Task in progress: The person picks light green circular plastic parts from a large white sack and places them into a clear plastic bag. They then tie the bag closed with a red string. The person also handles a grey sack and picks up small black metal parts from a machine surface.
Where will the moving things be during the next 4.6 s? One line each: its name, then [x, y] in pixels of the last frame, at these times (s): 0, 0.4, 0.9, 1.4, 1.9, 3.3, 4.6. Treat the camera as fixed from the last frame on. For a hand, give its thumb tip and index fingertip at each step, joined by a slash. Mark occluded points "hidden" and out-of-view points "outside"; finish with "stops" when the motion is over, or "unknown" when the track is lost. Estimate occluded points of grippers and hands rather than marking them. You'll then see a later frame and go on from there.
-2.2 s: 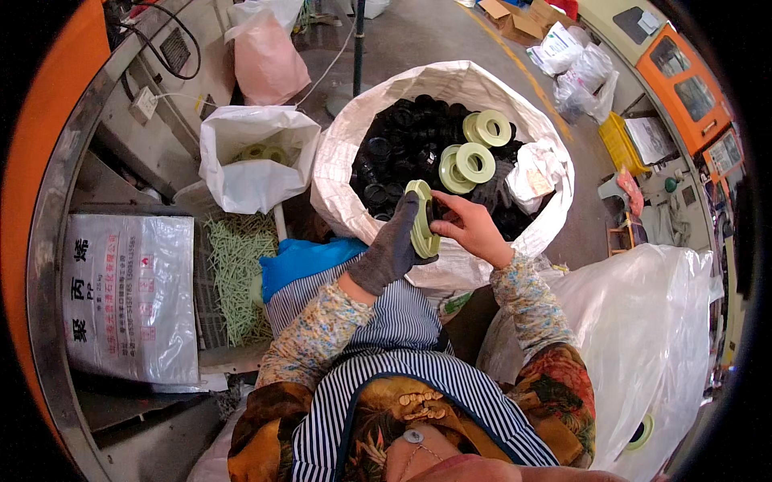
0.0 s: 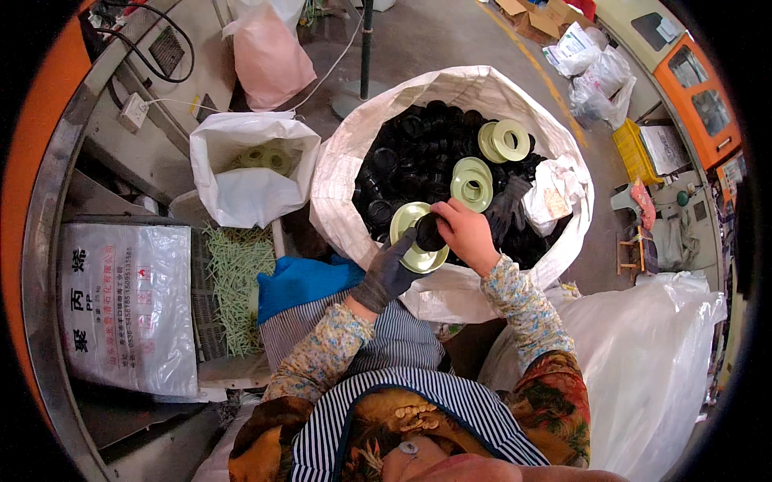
light green plastic ring: [419, 237] [417, 263] [416, 266] [423, 261] [424, 272] [424, 270] hidden
black plastic cap: [431, 231] [432, 258] [432, 265] [435, 261] [435, 272] [436, 265] hidden
left hand: [414, 237]/[421, 226] [420, 274]/[416, 234] [419, 292]/[420, 247] [414, 274]/[411, 239] [415, 275]/[421, 249] [414, 286]/[418, 247] [410, 235]/[413, 227]
right hand: [441, 223]/[434, 209] [434, 276]/[432, 222] [437, 289]/[424, 237] [428, 288]/[443, 234] [442, 286]/[432, 250] [425, 287]/[445, 241] [457, 212]/[462, 188]

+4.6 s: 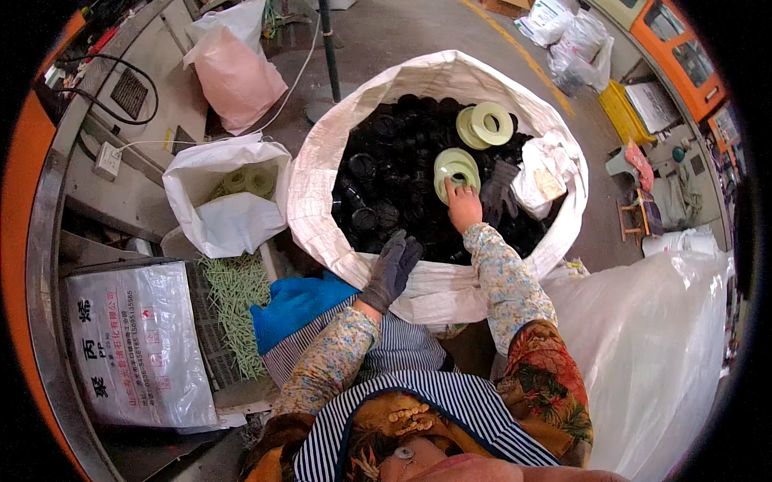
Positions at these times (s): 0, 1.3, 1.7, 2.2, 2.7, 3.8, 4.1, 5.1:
light green plastic ring: [456, 174] [403, 251] [403, 276] [408, 277] [418, 262] [434, 277] [432, 270] [424, 280]
black plastic cap: hidden [414, 253] [418, 279] [425, 282] [436, 261] [450, 285] [450, 275] [439, 291]
left hand: [398, 239]/[402, 229] [400, 262]/[397, 240] [410, 302]/[396, 265] [410, 303]/[399, 263] [400, 297]/[399, 254] [427, 290]/[426, 251] [433, 283]/[424, 240] [429, 298]/[422, 253]
right hand: [446, 205]/[447, 180] [418, 273]/[422, 251] [421, 303]/[415, 256] [425, 307]/[424, 254] [433, 273]/[439, 243] [445, 311]/[463, 259] [438, 303]/[464, 252] [448, 300]/[464, 257]

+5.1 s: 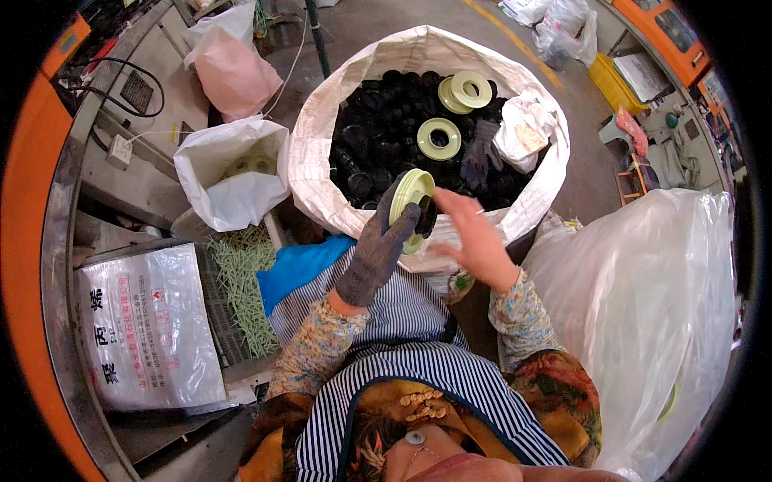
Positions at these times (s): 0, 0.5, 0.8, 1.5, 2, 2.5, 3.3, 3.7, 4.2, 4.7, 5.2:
light green plastic ring: [413, 208] [418, 214] [436, 213] hidden hidden hidden hidden hidden hidden hidden hidden
light green plastic ring: [439, 139] [439, 139] [439, 139] [438, 138] [394, 191] [392, 194] [371, 206] [377, 215] [380, 206] [378, 208] [400, 218]
black plastic cap: [426, 216] [431, 222] [448, 216] hidden hidden hidden hidden hidden hidden hidden hidden
left hand: [417, 221]/[407, 183] [421, 212]/[416, 187] [430, 213]/[423, 184] [382, 192]/[401, 188] [385, 195]/[392, 190] [387, 198]/[389, 192] [387, 220]/[381, 187] [389, 249]/[393, 209] [394, 231]/[399, 200] [376, 210]/[379, 177] [397, 221]/[397, 193]
right hand: [439, 232]/[448, 187] [436, 238]/[452, 203] [450, 228]/[461, 195] [439, 170]/[431, 145] [423, 163]/[425, 155] [420, 171]/[424, 154] [416, 225]/[410, 198] [415, 238]/[409, 198] [407, 234]/[413, 183] [403, 225]/[411, 171] [416, 192]/[443, 205]

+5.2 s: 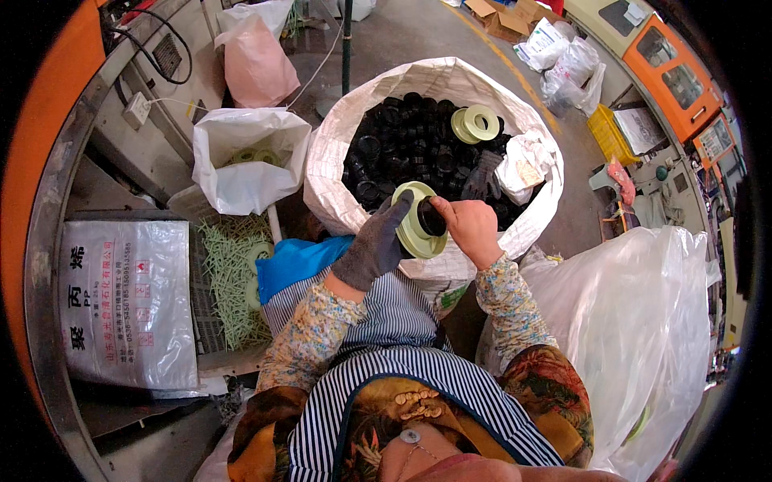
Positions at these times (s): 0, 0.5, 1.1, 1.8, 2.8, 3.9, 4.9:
light green plastic ring: [419, 219] [419, 221] [514, 200] hidden hidden hidden hidden
light green plastic ring: [481, 122] [481, 122] [481, 122] [485, 123] [397, 197] [396, 213] [385, 213]
light green plastic ring: [466, 125] [466, 125] [466, 125] [466, 125] [395, 201] [390, 212] [390, 212]
black plastic cap: [432, 216] [432, 221] [514, 199] hidden hidden hidden hidden
left hand: [411, 224]/[413, 200] [419, 245]/[419, 200] [405, 215]/[410, 205] [402, 198]/[405, 197] [385, 193]/[375, 189] [420, 155]/[416, 143] [397, 225]/[387, 203]
right hand: [432, 201]/[451, 218] [440, 222]/[439, 208] [540, 220]/[531, 193] [466, 140]/[479, 115] [400, 214]/[395, 199] [458, 148]/[457, 142] [425, 214]/[429, 206]

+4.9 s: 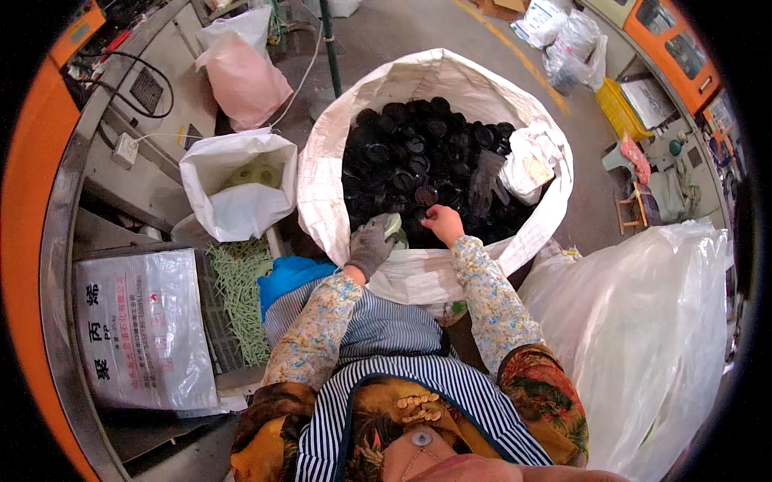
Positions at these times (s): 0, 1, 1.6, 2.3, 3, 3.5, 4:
light green plastic ring: [382, 227] [369, 240] [372, 245] [390, 245] [408, 238] [409, 233] [678, 220]
light green plastic ring: [394, 239] [394, 239] [394, 239] [394, 239] [394, 239] [394, 239] [382, 228]
black plastic cap: [425, 218] [380, 252] [386, 254] [401, 253] [420, 246] [417, 245] hidden
left hand: [395, 239]/[383, 216] [362, 270]/[360, 240] [369, 270]/[364, 234] [384, 260]/[382, 229] [402, 247]/[405, 228] [412, 248]/[405, 222] [382, 220]/[365, 198]
right hand: [425, 223]/[428, 214] [392, 273]/[368, 232] [384, 281]/[379, 230] [417, 258]/[435, 216] [423, 258]/[436, 230] [416, 262]/[427, 227] [589, 223]/[553, 192]

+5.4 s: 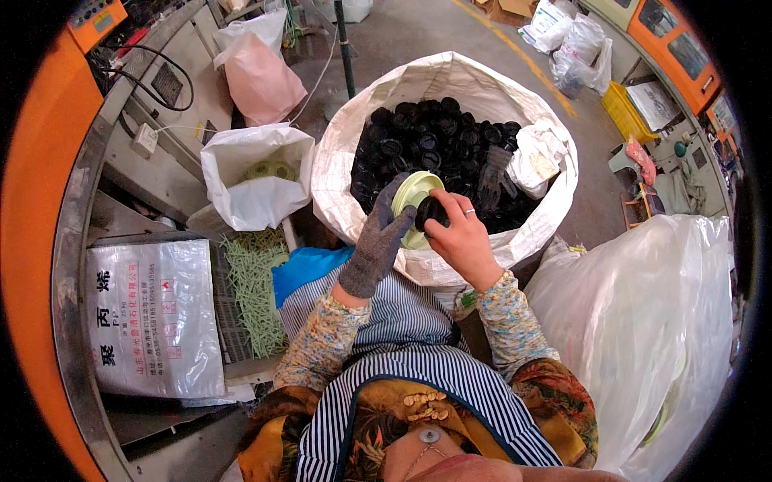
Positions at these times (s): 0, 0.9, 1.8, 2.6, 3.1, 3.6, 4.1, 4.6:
light green plastic ring: [416, 208] [416, 213] [441, 207] hidden hidden hidden hidden hidden
black plastic cap: [432, 214] [429, 217] [457, 220] hidden hidden hidden hidden hidden
light green plastic ring: hidden hidden hidden [299, 301] [306, 305] [280, 275] [313, 279] [305, 277]
light green plastic ring: hidden hidden hidden [325, 317] [316, 320] [287, 275] [317, 281] [309, 277]
left hand: [412, 210]/[403, 178] [415, 212]/[408, 180] [433, 228]/[413, 191] [315, 314]/[301, 307] [310, 309]/[297, 306] [280, 285]/[277, 278] [317, 294]/[310, 287] [313, 290]/[305, 282]
right hand: [435, 232]/[432, 229] [425, 238]/[432, 200] [461, 231]/[469, 197] [444, 199]/[434, 202] [421, 203]/[416, 208] [420, 213]/[416, 217] [418, 211]/[414, 215] [409, 209]/[405, 213]

